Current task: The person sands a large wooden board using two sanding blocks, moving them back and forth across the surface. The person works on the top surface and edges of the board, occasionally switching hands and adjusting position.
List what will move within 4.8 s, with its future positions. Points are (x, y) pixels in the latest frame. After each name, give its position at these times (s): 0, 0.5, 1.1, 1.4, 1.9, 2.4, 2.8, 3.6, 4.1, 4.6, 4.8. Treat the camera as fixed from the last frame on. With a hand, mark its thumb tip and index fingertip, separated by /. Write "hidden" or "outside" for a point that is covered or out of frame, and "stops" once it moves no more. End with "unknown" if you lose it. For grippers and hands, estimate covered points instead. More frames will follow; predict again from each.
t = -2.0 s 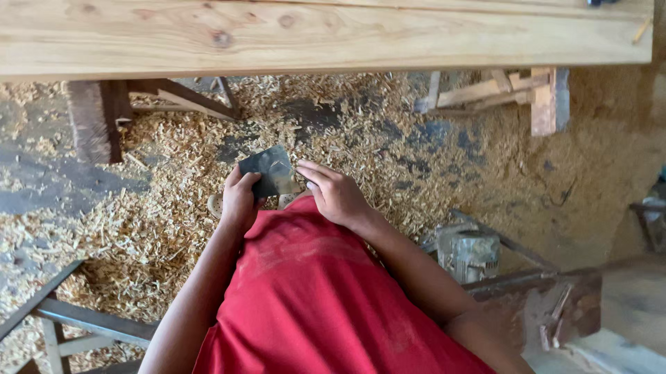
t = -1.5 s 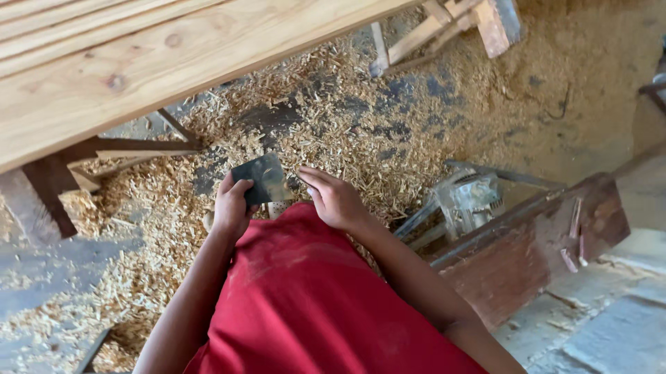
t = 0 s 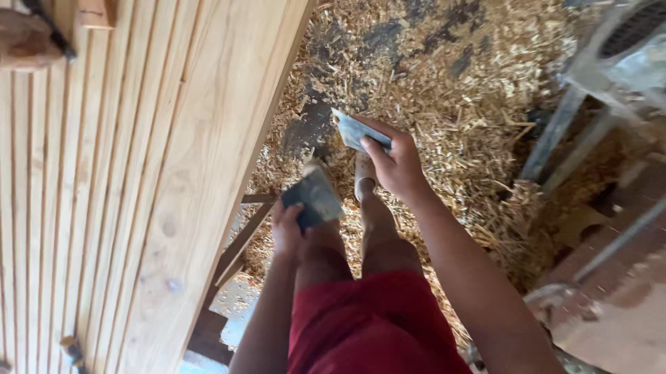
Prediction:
dark gray metal scraper blade: (359, 132) (318, 61) (317, 58) (295, 96) (325, 77) (308, 70) (311, 51) (312, 58) (319, 31) (308, 65) (328, 21)
left hand: (306, 226)/(301, 206) (309, 197)/(309, 187) (305, 196)/(306, 186) (307, 194)/(309, 185) (310, 194)/(312, 185) (311, 198)/(314, 189) (313, 198)/(315, 188) (309, 198)/(312, 188) stops
right hand: (363, 140)/(356, 119) (319, 70)/(316, 51) (319, 65)/(316, 46) (306, 97)/(293, 86) (324, 84)/(323, 61) (308, 71)/(302, 50) (317, 61)/(310, 41) (313, 61)/(305, 40) (325, 44)/(319, 25) (321, 74)/(308, 58) (336, 36)/(332, 14)

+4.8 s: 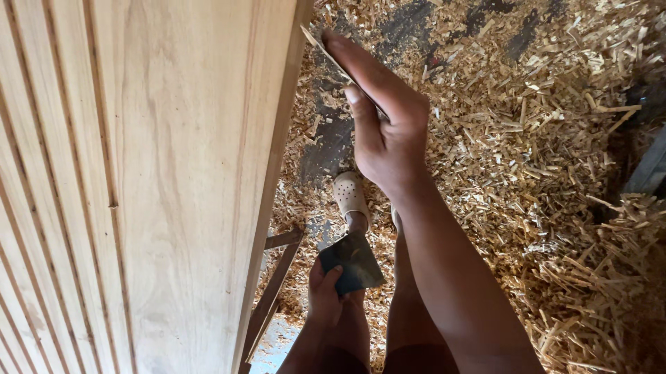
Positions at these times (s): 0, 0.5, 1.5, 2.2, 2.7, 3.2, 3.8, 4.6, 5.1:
dark blue metal scraper blade: (351, 264) (355, 261) (359, 259) (363, 254) (366, 262) (382, 183) (366, 164) (375, 200) (376, 195)
dark gray metal scraper blade: (335, 62) (329, 72) (324, 11) (313, 30) (296, 166) (454, 207) (443, 189) outside outside
left hand: (339, 268)/(339, 253) (343, 263)/(343, 247) (348, 262)/(349, 247) (351, 258)/(353, 243) (352, 259)/(354, 242) (365, 196)/(361, 168) (352, 179)/(343, 153) (363, 204)/(362, 194) (362, 196)/(362, 185)
right hand: (353, 82)/(340, 52) (351, 89)/(332, 66) (346, 36)/(326, 2) (345, 46)/(319, 15) (319, 176)/(293, 169) (450, 219)/(450, 181) (475, 222)/(425, 217) outside outside

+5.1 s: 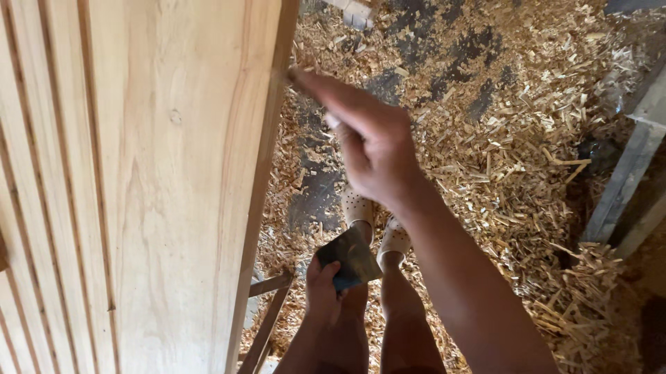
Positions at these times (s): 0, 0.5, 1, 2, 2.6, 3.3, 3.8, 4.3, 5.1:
dark blue metal scraper blade: (349, 259) (344, 267) (345, 254) (336, 280) (345, 275) (348, 259) (348, 261) (354, 256) (364, 247)
dark gray metal scraper blade: (307, 93) (280, 137) (306, 35) (270, 171) (268, 163) (310, 120) (302, 146) (281, 178) (271, 143)
left hand: (335, 260)/(336, 248) (337, 257)/(338, 244) (333, 257)/(334, 245) (336, 250)/(337, 236) (338, 251)/(343, 246) (337, 257)/(339, 245) (337, 257)/(338, 244) (336, 243)/(336, 231) (339, 250)/(340, 236)
right hand: (326, 102)/(304, 73) (279, 139)/(276, 103) (322, 63)/(307, 19) (298, 181)/(280, 157) (300, 168)/(273, 150) (320, 133)/(305, 103) (316, 156)/(296, 139) (296, 186)/(285, 163) (294, 163)/(275, 133)

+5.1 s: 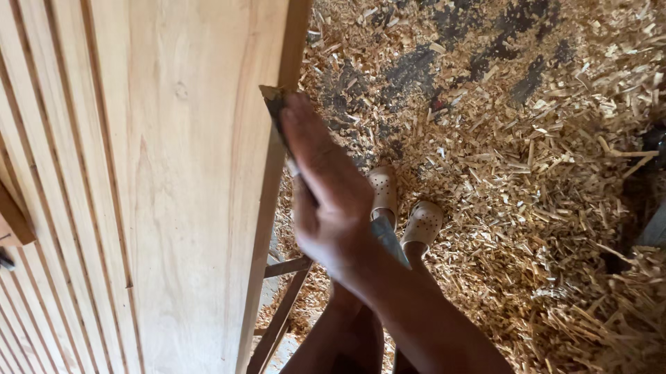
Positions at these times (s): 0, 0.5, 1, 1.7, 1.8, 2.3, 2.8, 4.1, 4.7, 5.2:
dark blue metal scraper blade: (386, 239) (362, 259) (357, 255) (353, 269) (381, 249) (379, 254) (428, 244) (338, 227) (354, 260) (365, 263)
dark gray metal scraper blade: (283, 127) (313, 106) (327, 134) (289, 125) (279, 189) (292, 299) (521, 274) (396, 224) (317, 151) (337, 167)
left hand: (359, 240)/(361, 226) (358, 250)/(362, 236) (351, 255)/(351, 238) (344, 236)/(345, 222) (340, 223)/(332, 207) (365, 269)/(362, 253) (412, 260)/(409, 238) (329, 236)/(322, 218) (349, 260)/(350, 247) (358, 263)/(362, 253)
right hand: (309, 149)/(287, 115) (326, 132)/(314, 104) (334, 150)/(330, 110) (316, 162)/(299, 132) (295, 196)/(275, 173) (297, 317)/(276, 312) (527, 297)/(528, 261) (415, 241)/(396, 223) (321, 166)/(319, 137) (348, 189)/(335, 159)

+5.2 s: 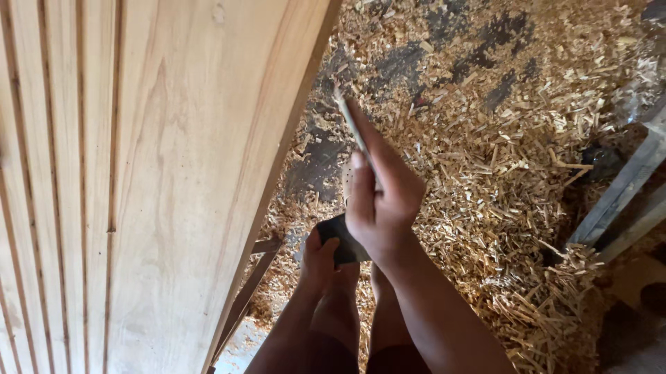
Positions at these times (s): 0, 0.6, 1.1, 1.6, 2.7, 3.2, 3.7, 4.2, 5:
dark blue metal scraper blade: (342, 240) (350, 261) (360, 231) (344, 251) (349, 237) (369, 248) (352, 248) (381, 297) outside
dark gray metal scraper blade: (352, 124) (289, 167) (289, 149) (303, 114) (355, 75) (280, 207) (396, 244) outside outside
left hand: (337, 239)/(340, 231) (347, 228)/(347, 228) (329, 218)/(342, 210) (343, 239)/(343, 231) (339, 238)/(341, 225) (335, 223)/(334, 212) (343, 252)/(342, 238) (365, 305)/(367, 280) outside
right hand: (358, 148)/(353, 114) (316, 172)/(292, 156) (294, 157)/(292, 126) (323, 141)/(308, 116) (353, 82)/(351, 47) (287, 216)/(272, 195) (393, 263)/(391, 231) outside outside

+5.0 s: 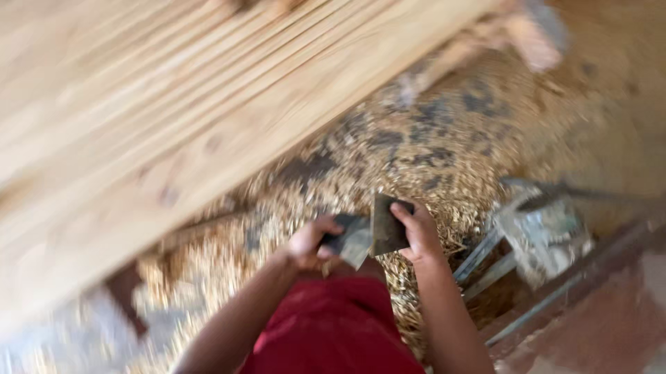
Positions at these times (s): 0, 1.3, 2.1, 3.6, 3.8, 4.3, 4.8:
dark blue metal scraper blade: (349, 239) (203, 293) (84, 336) outside outside outside (36, 372)
dark gray metal scraper blade: (391, 223) (280, 299) (88, 303) (12, 317) (19, 297) (7, 327) outside
left hand: (338, 232)/(357, 228) (187, 300)/(190, 284) (76, 349)/(60, 339) outside outside outside outside
right hand: (396, 210)/(388, 208) (281, 297)/(280, 284) (90, 305)/(72, 308) (12, 309)/(3, 310) (17, 300)/(19, 299) (10, 324)/(2, 323) outside

